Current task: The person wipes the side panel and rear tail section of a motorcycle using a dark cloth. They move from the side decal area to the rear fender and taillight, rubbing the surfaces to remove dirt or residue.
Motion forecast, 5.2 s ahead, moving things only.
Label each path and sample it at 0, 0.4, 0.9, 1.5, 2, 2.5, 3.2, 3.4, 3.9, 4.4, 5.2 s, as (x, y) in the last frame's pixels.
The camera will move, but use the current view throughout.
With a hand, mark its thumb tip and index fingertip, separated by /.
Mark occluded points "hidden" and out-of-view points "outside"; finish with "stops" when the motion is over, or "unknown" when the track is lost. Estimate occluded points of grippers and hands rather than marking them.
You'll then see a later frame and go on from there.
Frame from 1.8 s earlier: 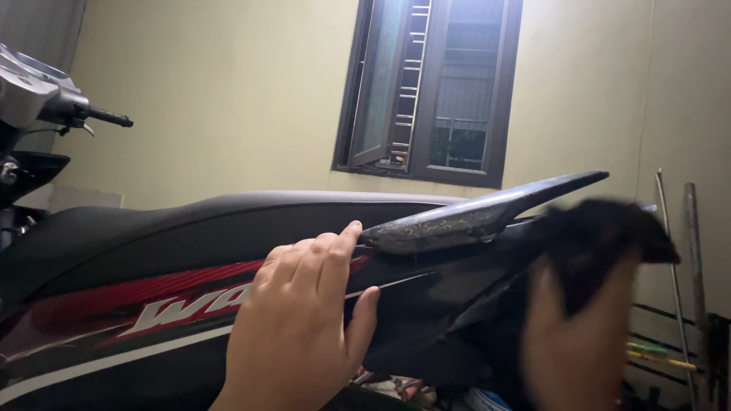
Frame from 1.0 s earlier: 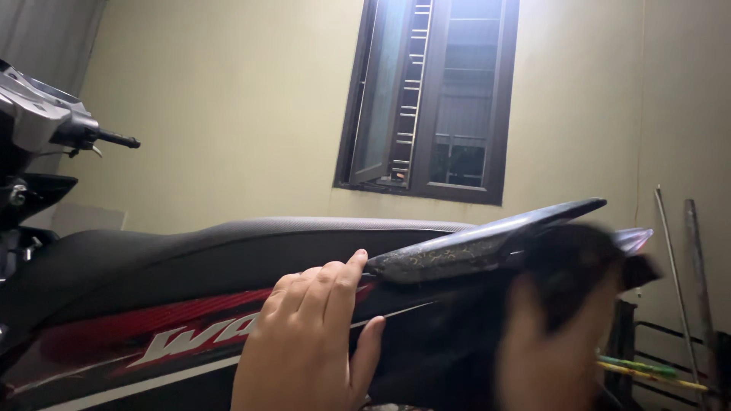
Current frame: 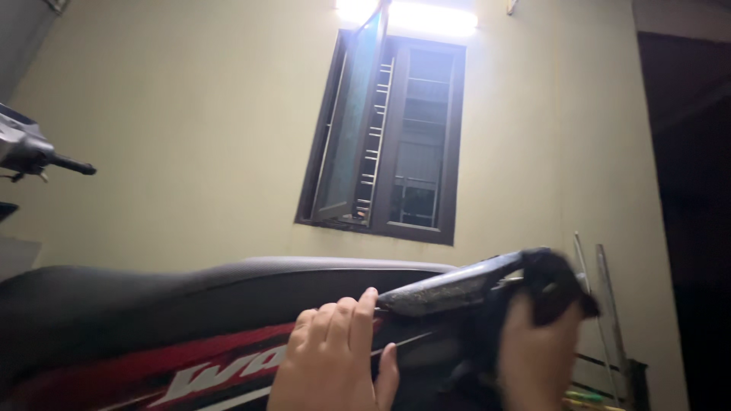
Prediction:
dark cloth: (543, 291) (534, 301) (448, 335) (546, 300) (559, 292) (479, 335) outside outside outside outside outside
left hand: (395, 350)/(372, 295) (391, 348)/(371, 297) (381, 328)/(365, 291) (346, 319)/(329, 298) (359, 326)/(338, 296) (357, 326)/(334, 293) (367, 327)/(347, 296) (370, 316)/(348, 293) (379, 323)/(352, 293) (378, 327)/(353, 294) (417, 390)/(345, 295)
right hand: (516, 298)/(557, 297) (506, 310)/(561, 284) (429, 376)/(464, 311) (516, 324)/(545, 318) (554, 279)/(554, 281) (513, 387)/(481, 339) outside outside outside outside outside

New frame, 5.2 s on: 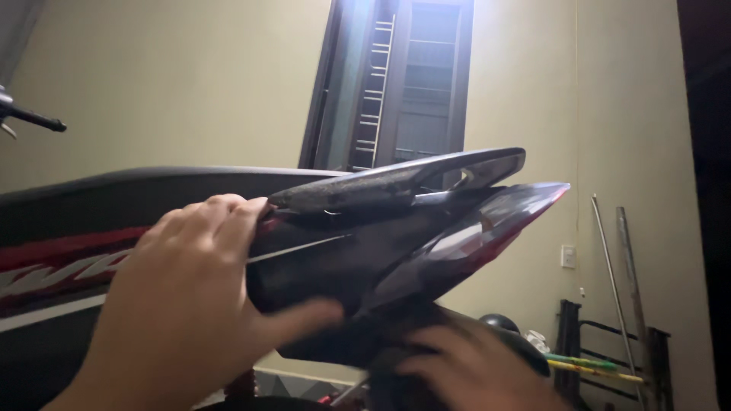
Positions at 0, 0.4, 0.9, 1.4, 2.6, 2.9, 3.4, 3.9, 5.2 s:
dark cloth: (400, 365) (440, 343) (477, 340) (506, 353) (393, 345) (432, 344) (454, 340) (449, 352) (454, 364)
left hand: (336, 310)/(262, 212) (390, 356)/(390, 163) (388, 321)/(400, 183) (388, 319)/(396, 185) (366, 317)/(392, 190) (370, 323)/(394, 191) (369, 321)/(397, 190) (380, 315)/(397, 191) (371, 316)/(393, 187)
right hand: (430, 381)/(402, 359) (465, 396)/(445, 357) (498, 379)/(471, 340) (518, 378)/(500, 336) (411, 363)/(393, 336) (451, 379)/(414, 313) (466, 362)/(445, 311) (437, 401)/(436, 317) outside/(451, 362)

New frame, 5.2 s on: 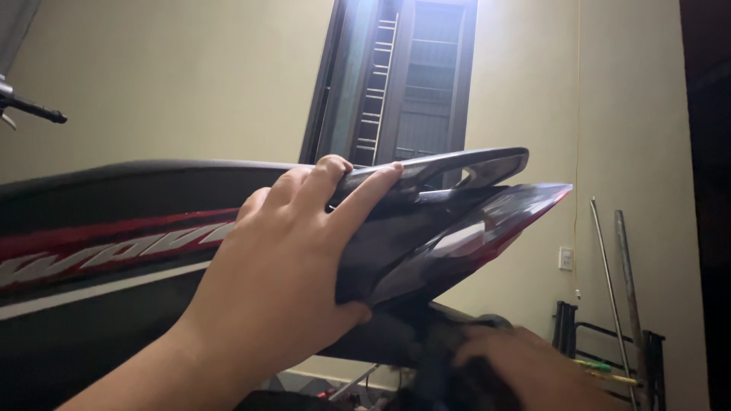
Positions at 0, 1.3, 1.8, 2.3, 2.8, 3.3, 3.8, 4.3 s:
dark cloth: (451, 365) (393, 366) (415, 352) (462, 349) (509, 346) (470, 356) (466, 341) (503, 358)
right hand: outside/(449, 363) (403, 401)/(393, 363) (442, 405)/(409, 385) unknown

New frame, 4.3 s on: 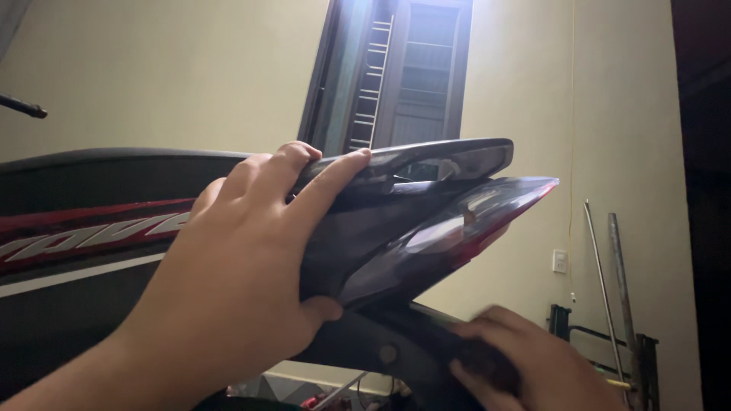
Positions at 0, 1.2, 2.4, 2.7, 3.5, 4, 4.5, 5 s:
dark cloth: (480, 360) (502, 324) (472, 311) (439, 354) (364, 364) (357, 391) (330, 365) (260, 399)
left hand: (334, 315)/(360, 159) (335, 315)/(358, 166) (339, 306)/(362, 158) (338, 308)/(358, 160) (332, 295)/(356, 166) (281, 252)/(342, 163) (255, 204)/(233, 191) (254, 215)/(228, 219)
right hand: (457, 377)/(449, 342) (499, 289)/(516, 279) (472, 288)/(476, 290) (419, 372)/(430, 319) (336, 380)/(348, 353) outside/(335, 367) outside/(288, 375) outside

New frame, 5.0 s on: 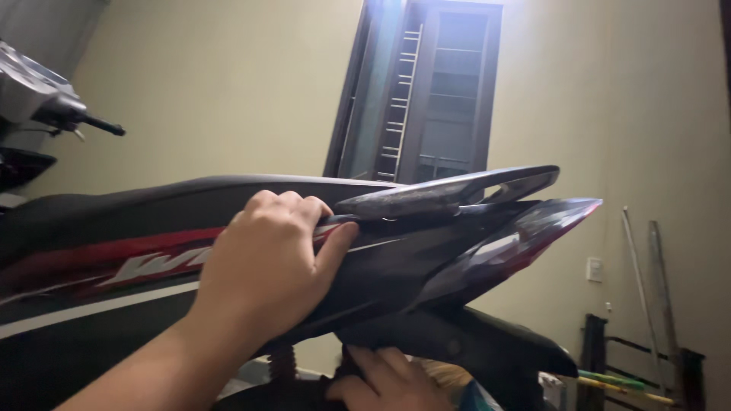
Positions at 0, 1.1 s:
dark cloth: (343, 382) (461, 399)
right hand: outside/(335, 400) outside/(448, 372)

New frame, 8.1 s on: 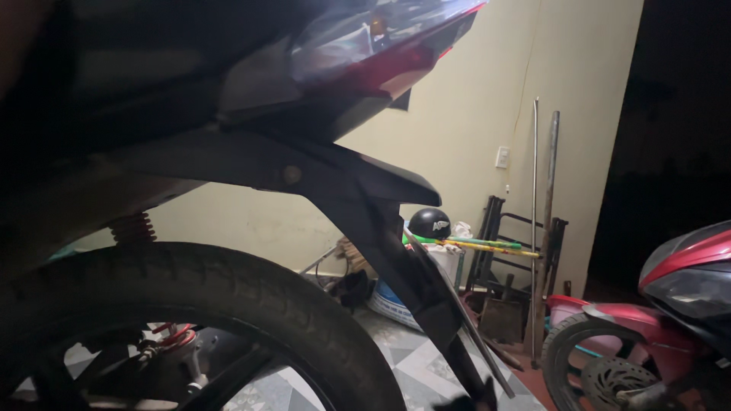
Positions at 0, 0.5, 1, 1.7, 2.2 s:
dark cloth: hidden hidden (570, 277) (356, 278) (332, 277)

